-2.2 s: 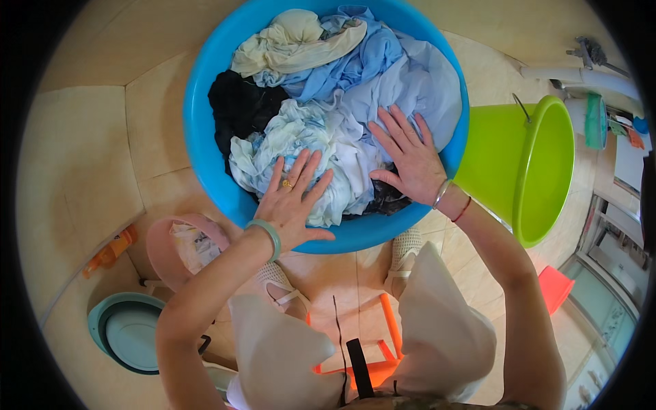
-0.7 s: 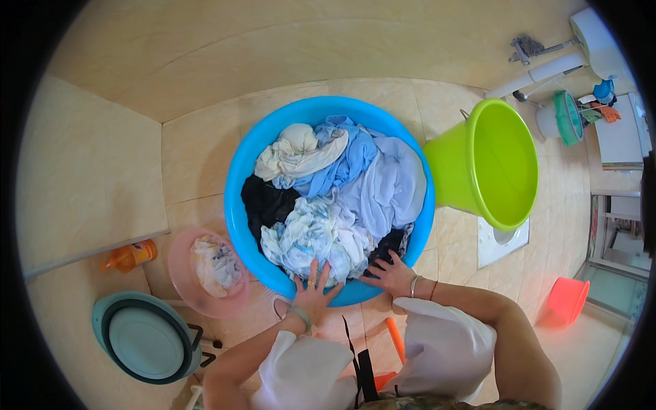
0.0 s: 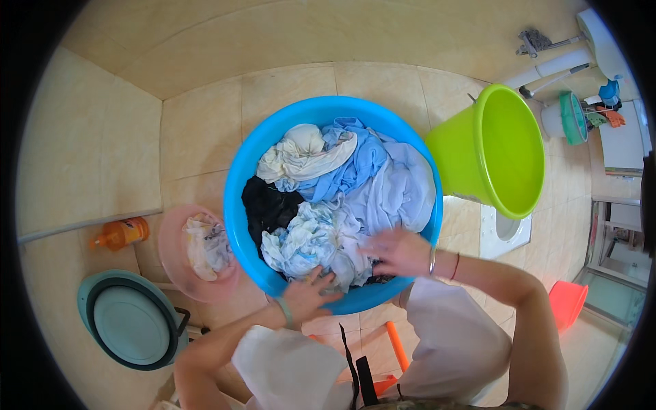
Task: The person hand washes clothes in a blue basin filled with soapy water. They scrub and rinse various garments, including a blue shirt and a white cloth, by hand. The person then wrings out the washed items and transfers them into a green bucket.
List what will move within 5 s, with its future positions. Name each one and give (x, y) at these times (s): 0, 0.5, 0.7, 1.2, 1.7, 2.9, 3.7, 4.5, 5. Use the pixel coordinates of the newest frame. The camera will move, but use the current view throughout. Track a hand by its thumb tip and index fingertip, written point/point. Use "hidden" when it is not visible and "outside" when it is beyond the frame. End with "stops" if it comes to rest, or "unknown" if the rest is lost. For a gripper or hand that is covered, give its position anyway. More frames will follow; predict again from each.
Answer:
light blue shirt: (348, 164) (344, 156) (344, 164) (339, 159) (353, 214) (331, 235) (331, 235) (354, 239) (359, 240)
cream white cloth: (303, 155) (298, 153) (297, 152) (297, 169) (308, 233) (311, 251) (312, 252) (318, 261) (300, 251)
pale lavender garment: (396, 193) (396, 193) (396, 193) (379, 204) (398, 207) (371, 195) (406, 225) (401, 208) (393, 219)
left hand: (323, 307)/(339, 295) (333, 189)/(335, 150) (331, 183)/(332, 149) (321, 185)/(321, 162) (334, 270)/(340, 239) (343, 277)/(350, 264) (336, 299)/(347, 275) (300, 288)/(307, 277) (265, 263)/(270, 253)
right hand: (377, 273)/(359, 250) (344, 189)/(339, 150) (343, 186)/(341, 148) (341, 178)/(350, 163) (367, 263)/(371, 242) (345, 246)/(347, 233) (352, 212)/(360, 207) (374, 225)/(366, 211) (381, 227)/(380, 203)

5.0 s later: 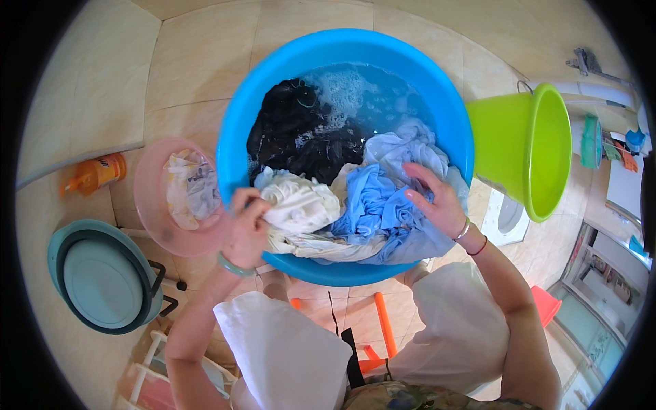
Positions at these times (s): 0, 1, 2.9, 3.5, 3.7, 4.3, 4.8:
light blue shirt: (377, 207) (450, 258) (422, 144) (426, 167) (417, 176) (540, 195) (498, 217)
cream white cloth: (303, 210) (280, 197) stops
left hand: (257, 220)/(265, 210) (363, 256)/(369, 200) (287, 23)/(287, 31) (492, 51)/(449, 55) (379, 84)/(348, 37) (407, 60)/(391, 64) (354, 250)/(373, 161)
right hand: (407, 196)/(409, 168) (507, 280)/(515, 230) (560, 136)/(532, 121) (442, 176)/(442, 168) (519, 175)/(503, 186) (629, 223)/(616, 191) (578, 216)/(572, 168)

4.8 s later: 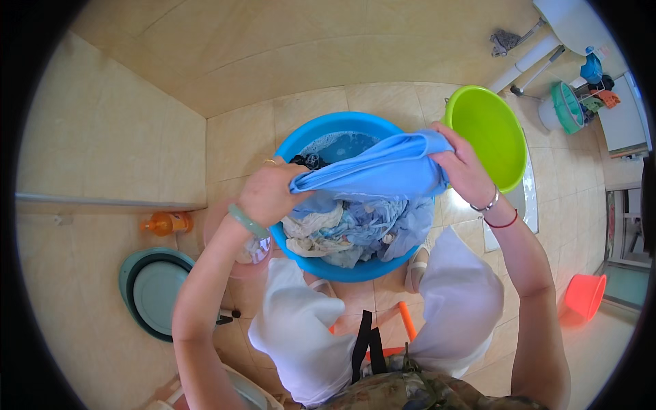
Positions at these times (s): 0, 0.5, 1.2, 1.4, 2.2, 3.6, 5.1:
light blue shirt: (377, 172) (354, 189) (358, 198) (363, 200) (372, 182) (363, 175) (359, 169)
left hand: (314, 194)/(316, 166) (332, 171)/(331, 164) (344, 180)/(333, 162) (343, 172)/(334, 160) (332, 158)/(343, 156) (332, 146)/(347, 148) (328, 141)/(346, 148)
right hand: (430, 151)/(419, 132) (375, 172)/(375, 151) (354, 173)/(360, 164) (358, 166)/(364, 164) (313, 189)/(324, 185) (320, 198)/(326, 192) (324, 202)/(328, 193)

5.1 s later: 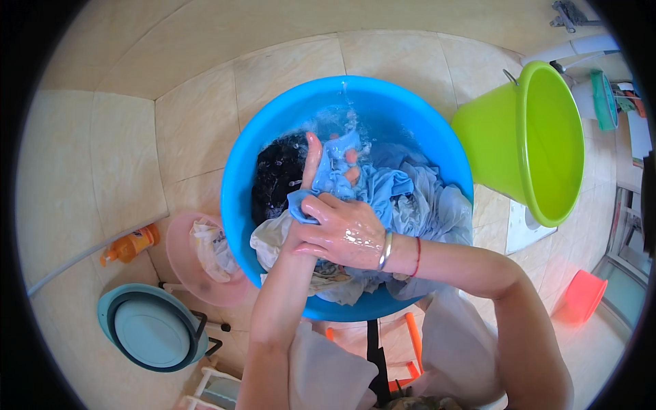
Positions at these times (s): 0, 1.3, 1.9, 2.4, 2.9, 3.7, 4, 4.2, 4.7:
light blue shirt: (361, 184) (351, 197) (365, 194) (332, 184) (330, 172) (336, 184) (355, 222) (342, 233) (336, 181)
left hand: (306, 132)/(338, 142) (310, 141)/(323, 139) (300, 165)/(316, 168) (280, 177)/(269, 158) (320, 198)/(309, 190) (282, 205)/(279, 204) (274, 260)/(259, 252) (300, 281)/(282, 267) (302, 148)/(293, 135)
right hand: (306, 247)/(311, 233) (328, 165)/(332, 157) (271, 219)/(292, 223) (373, 139)/(376, 135) (371, 179)/(378, 178) (445, 155)/(439, 156) (477, 168)/(470, 153) (401, 226)/(396, 195) (375, 130)/(388, 103)

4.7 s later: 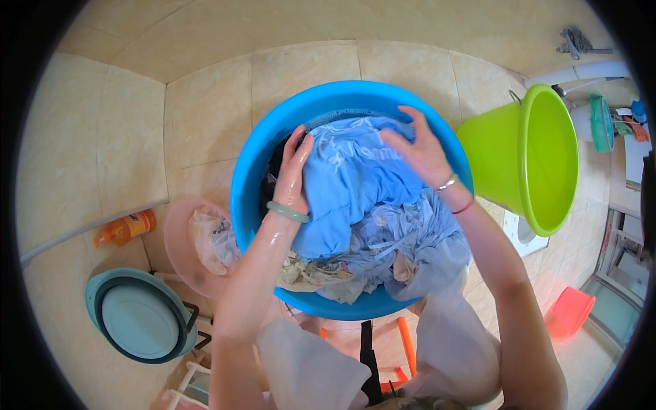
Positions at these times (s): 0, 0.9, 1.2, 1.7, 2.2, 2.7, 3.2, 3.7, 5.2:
light blue shirt: (348, 179) (362, 187) (376, 191) (360, 202) (350, 189) (380, 191) (359, 198) (351, 187) (349, 191)
left hand: (320, 145)/(309, 132) (331, 141)/(337, 129) (321, 141)/(346, 164) (336, 162)/(353, 161) (331, 146)/(325, 140) (318, 129)/(354, 143) (322, 154)/(341, 157) (325, 144)/(324, 143) (326, 151)/(320, 150)
right hand: (389, 135)/(402, 111) (331, 233)/(330, 229) (308, 232)/(316, 227) (352, 146)/(358, 150) (363, 150)/(369, 145) (303, 234)/(315, 225) (337, 146)/(341, 152) (360, 144)/(373, 142) (358, 157)/(372, 144)

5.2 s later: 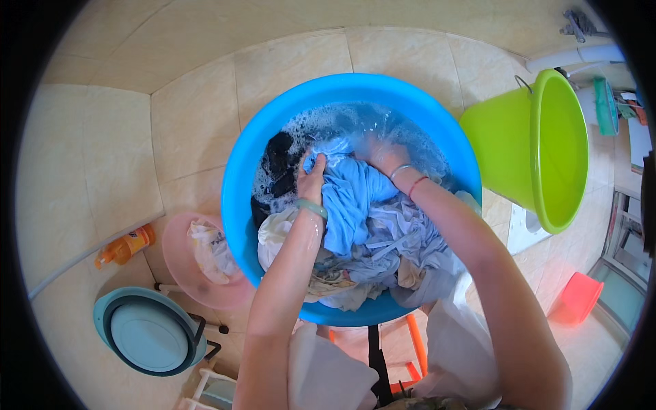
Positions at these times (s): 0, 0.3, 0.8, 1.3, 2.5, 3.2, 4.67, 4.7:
light blue shirt: (351, 190) (343, 205) (400, 224) (365, 249) (346, 198) (359, 208) (350, 197) (349, 195)
left hand: (324, 149)/(318, 148) (325, 138)/(340, 139) (320, 166)/(346, 164) (342, 213)/(351, 213) (329, 157)/(318, 135) (338, 144)/(355, 145) (326, 140)/(346, 145) (324, 143)/(344, 147)
right hand: (359, 152)/(374, 137) (341, 179)/(348, 164) (300, 267)/(315, 261) (372, 196)/(379, 191) (379, 142)/(384, 114) (317, 245)/(326, 233) (304, 227)/(321, 224) (304, 222)/(321, 219)

